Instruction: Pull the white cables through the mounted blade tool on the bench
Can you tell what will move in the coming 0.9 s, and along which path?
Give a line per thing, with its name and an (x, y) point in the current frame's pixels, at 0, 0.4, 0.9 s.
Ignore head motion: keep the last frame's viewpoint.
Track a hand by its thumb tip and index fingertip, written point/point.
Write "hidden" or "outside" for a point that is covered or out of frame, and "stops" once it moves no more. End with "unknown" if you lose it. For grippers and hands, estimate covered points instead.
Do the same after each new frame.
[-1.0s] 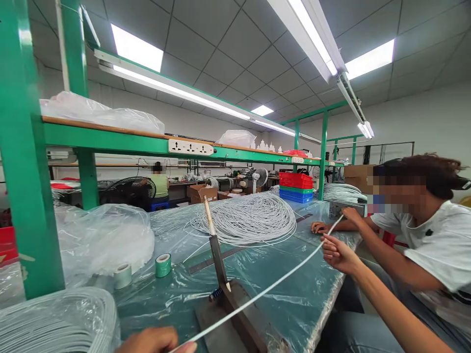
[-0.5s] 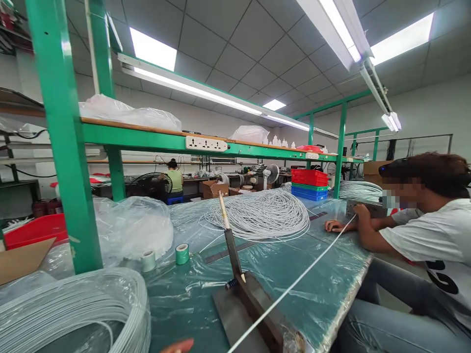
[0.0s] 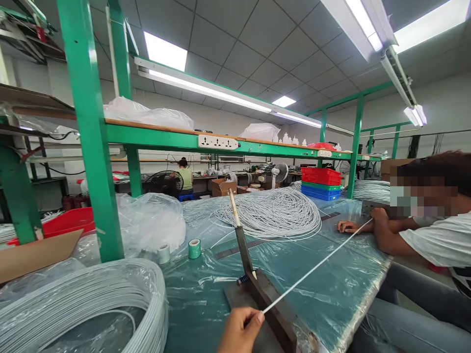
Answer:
white cable: (316, 267) (306, 271) (295, 277)
left hand: (262, 311)/(264, 319) (259, 305)/(253, 328) (258, 302)/(254, 325)
right hand: (245, 334)/(238, 340) (245, 222)/(243, 227) (240, 194)/(234, 207)

